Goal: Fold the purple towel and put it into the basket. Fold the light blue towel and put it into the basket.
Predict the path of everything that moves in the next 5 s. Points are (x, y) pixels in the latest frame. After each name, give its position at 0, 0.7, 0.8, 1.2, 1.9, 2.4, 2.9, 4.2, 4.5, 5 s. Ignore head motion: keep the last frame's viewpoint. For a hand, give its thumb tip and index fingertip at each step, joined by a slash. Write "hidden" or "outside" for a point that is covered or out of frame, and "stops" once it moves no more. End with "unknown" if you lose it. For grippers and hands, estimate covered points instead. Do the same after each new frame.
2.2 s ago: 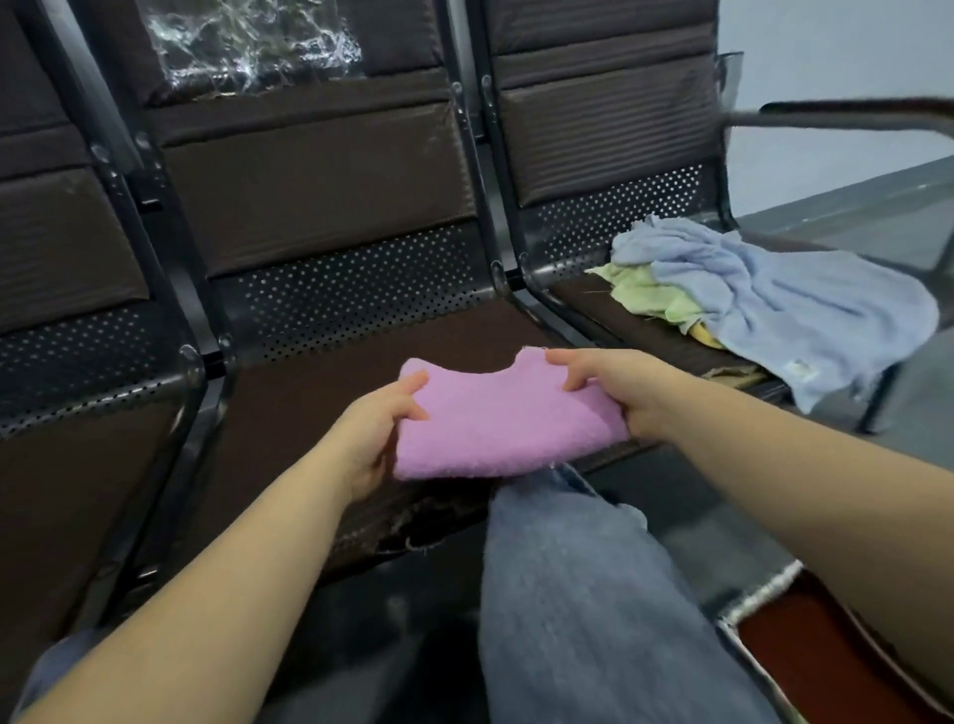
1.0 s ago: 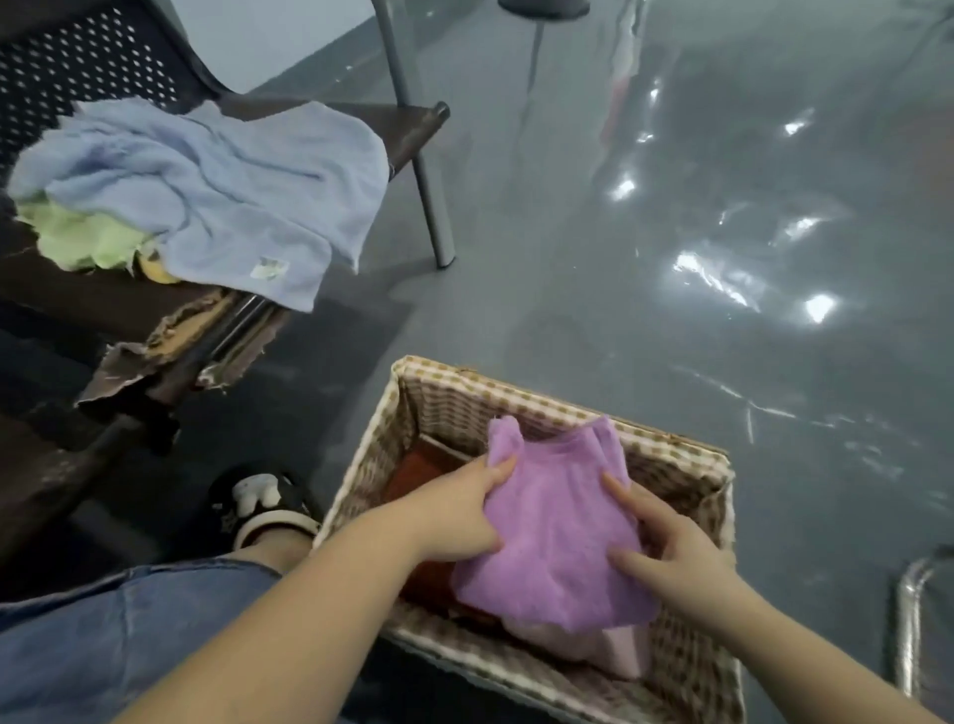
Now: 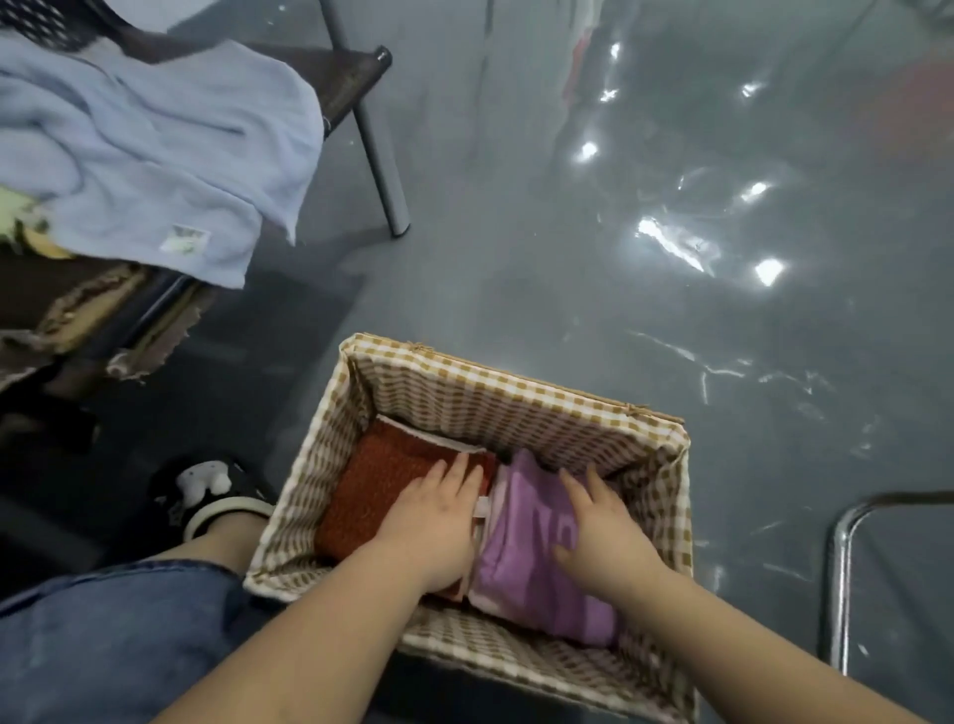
purple towel: (537, 549) (472, 520) hidden hidden hidden hidden hidden hidden hidden hidden
light blue towel: (104, 187) (104, 187) (104, 187) (100, 165) (54, 169) (4, 225) outside outside outside outside
left hand: (477, 519)/(479, 449) (123, 466)/(63, 383) (112, 439)/(56, 358) (125, 307)/(90, 246) (40, 215)/(96, 239) outside outside unknown
right hand: (548, 531)/(561, 453) (262, 402)/(230, 320) (220, 369)/(193, 290) (158, 250)/(157, 194) (38, 227)/(78, 254) outside outside outside unknown

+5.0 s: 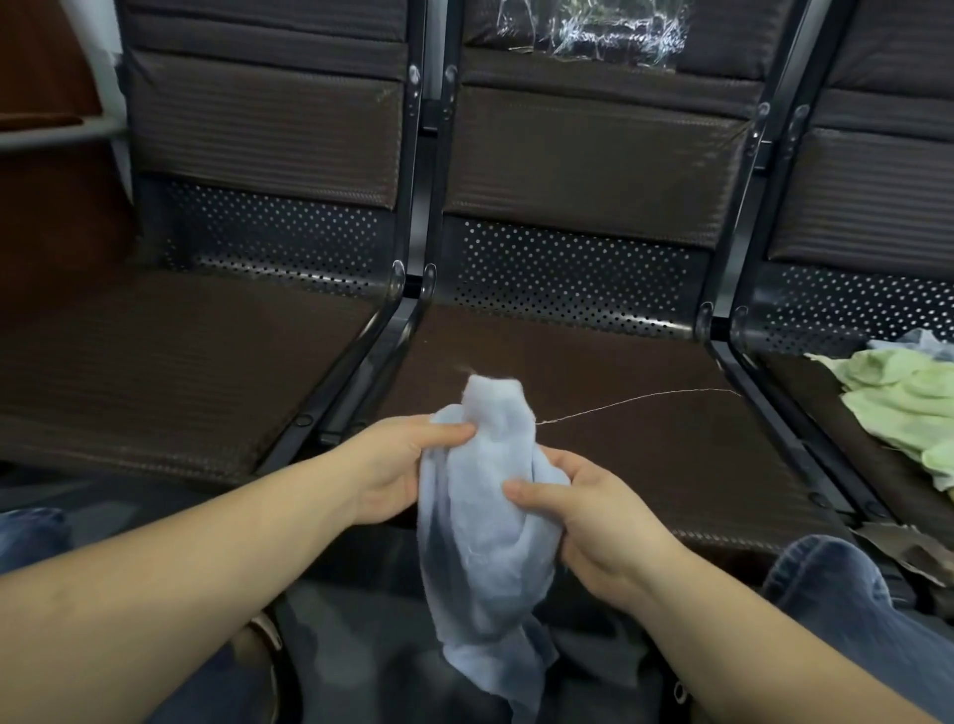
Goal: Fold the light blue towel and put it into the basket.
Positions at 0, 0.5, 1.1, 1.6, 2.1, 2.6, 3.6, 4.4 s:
light blue towel: (486, 530) (480, 545) (502, 543) (495, 573) (415, 651) (449, 577) (521, 564) (540, 475)
left hand: (482, 431)/(495, 425) (492, 479)/(508, 445) (434, 415)/(426, 438) (334, 397)/(327, 423) (399, 459)/(383, 482) (451, 406)/(445, 426) (374, 417)/(359, 438) (503, 393)/(457, 349)
right hand: (500, 488)/(500, 459) (504, 486)/(511, 441) (598, 456)/(611, 474) (678, 546)/(729, 568) (588, 522)/(590, 527) (488, 538)/(505, 541) (684, 453)/(716, 481) (588, 403)/(624, 376)

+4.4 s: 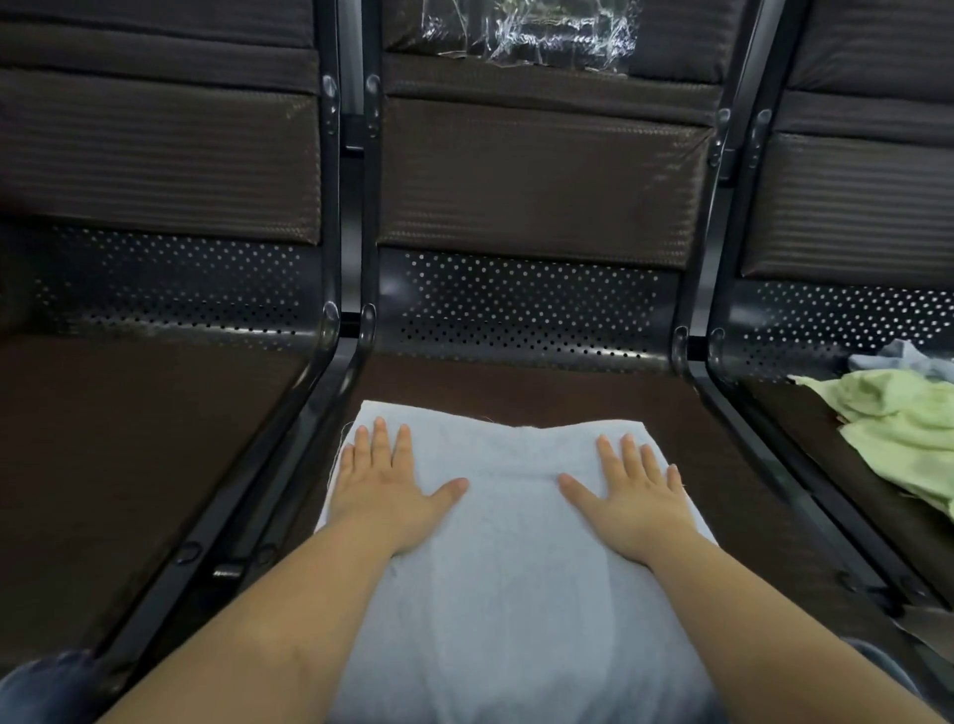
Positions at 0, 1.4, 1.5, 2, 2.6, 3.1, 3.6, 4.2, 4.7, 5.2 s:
light blue towel: (514, 575) (518, 606) (517, 625) (529, 622) (530, 651) (530, 695) (509, 650) (504, 622) outside outside
left hand: (459, 474)/(400, 417) (393, 606)/(369, 528) (355, 615)/(325, 561) (322, 558)/(301, 590) (289, 617)/(312, 568) (224, 544)/(188, 611) (333, 451)/(312, 487) (407, 450)/(393, 468) (367, 581)/(357, 628) (227, 708)/outside
right hand: (565, 475)/(603, 431) (605, 593)/(633, 516) (650, 596)/(687, 537) (723, 558)/(739, 579) (764, 649)/(736, 568) (811, 534)/(780, 563) (699, 461)/(700, 484) (606, 465)/(611, 465) (643, 607)/(650, 652) outside

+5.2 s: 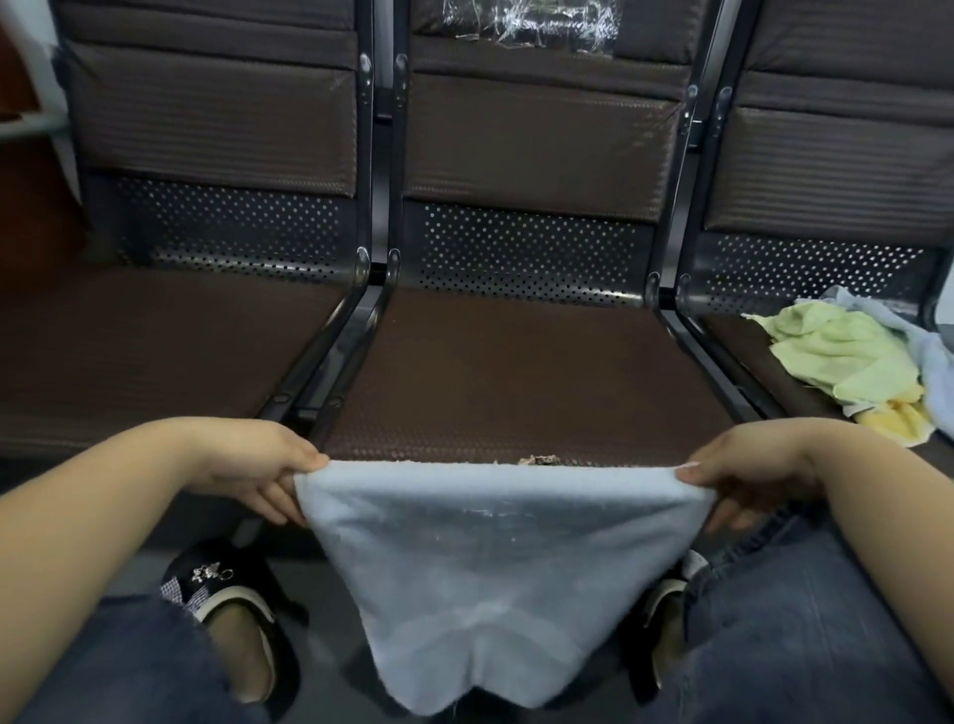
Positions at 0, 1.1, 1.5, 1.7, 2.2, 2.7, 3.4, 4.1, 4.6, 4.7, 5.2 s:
light blue towel: (499, 567) (507, 433) (508, 389) (507, 389) (507, 373) (509, 373) (514, 368) (515, 370) (511, 342) (510, 346) (495, 360)
left hand: (326, 464)/(330, 493) (408, 323)/(406, 320) (451, 319)/(430, 266) (483, 359)/(462, 315) (414, 410)/(377, 373) (387, 427)/(338, 436) (375, 414)/(368, 426) (391, 407)/(387, 428) (349, 349)/(352, 342) (315, 369)/(351, 330) (339, 274)/(359, 271)
right hand: (673, 481)/(672, 498) (600, 342)/(606, 332) (559, 334)/(592, 280) (529, 356)/(561, 305) (601, 416)/(627, 386) (658, 429)/(690, 425) (681, 398)/(696, 421) (662, 428)/(684, 432) (679, 353)/(664, 330) (700, 337)/(660, 322) (680, 300)/(656, 298)

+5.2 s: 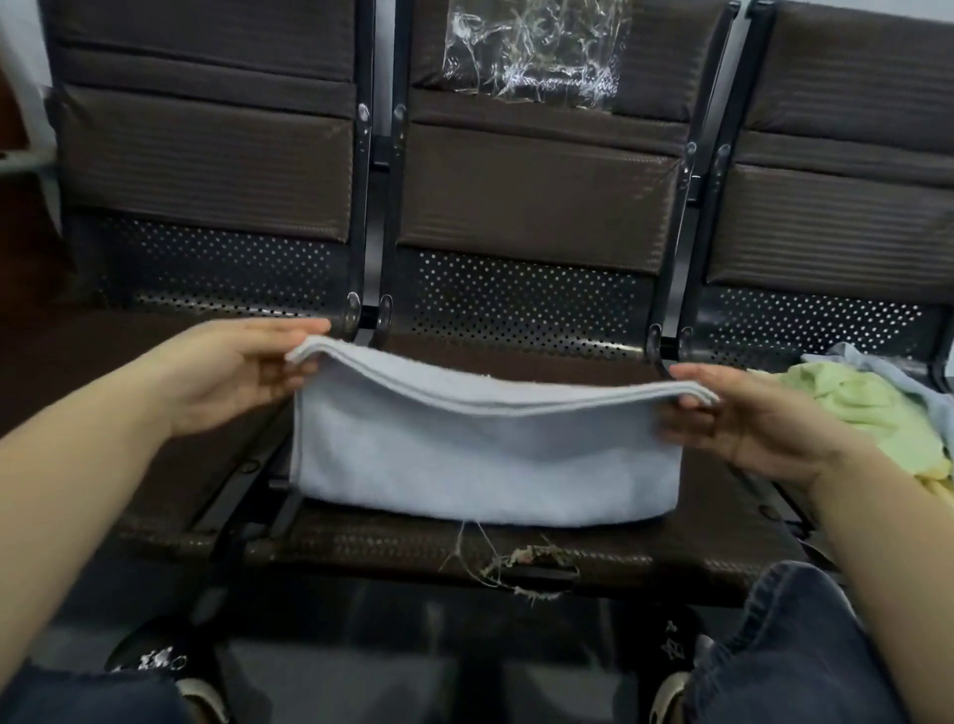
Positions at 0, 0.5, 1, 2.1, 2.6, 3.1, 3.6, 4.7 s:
light blue towel: (489, 445) (484, 416) (489, 422) (507, 651) (513, 567) (495, 499) (490, 497) (493, 484)
left hand: (315, 341)/(339, 338) (404, 406)/(417, 393) (424, 429)/(447, 423) (281, 587)/(307, 607) (333, 448)/(353, 452) (351, 354)/(361, 338) (422, 355)/(393, 339) (475, 478)/(471, 435)
right hand: (702, 387)/(671, 377) (574, 407)/(575, 414) (548, 414)/(545, 419) (713, 617)/(697, 627) (671, 448)/(661, 449) (631, 367)/(616, 352) (580, 376)/(597, 371) (505, 473)/(510, 440)

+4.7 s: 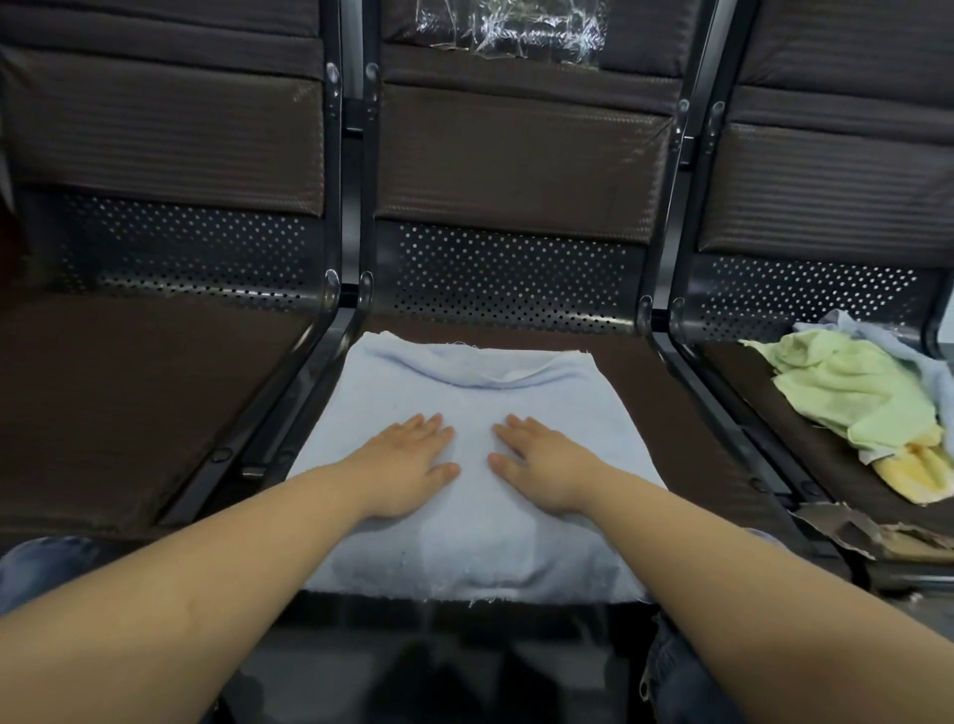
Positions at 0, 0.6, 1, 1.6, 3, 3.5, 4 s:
light blue towel: (477, 466) (490, 461) (491, 460) (488, 447) (480, 463) (475, 465) (482, 471)
left hand: (458, 460)/(454, 416) (484, 391)/(469, 354) (489, 375)/(471, 342) (499, 361)/(484, 335) (441, 411)/(422, 371) (318, 501)/(301, 467) (306, 525)/(275, 533)
right hand: (488, 454)/(494, 419) (488, 395)/(499, 357) (509, 352)/(507, 345) (514, 337)/(516, 343) (513, 411)/(521, 380) (593, 485)/(621, 445) (631, 536)/(667, 518)

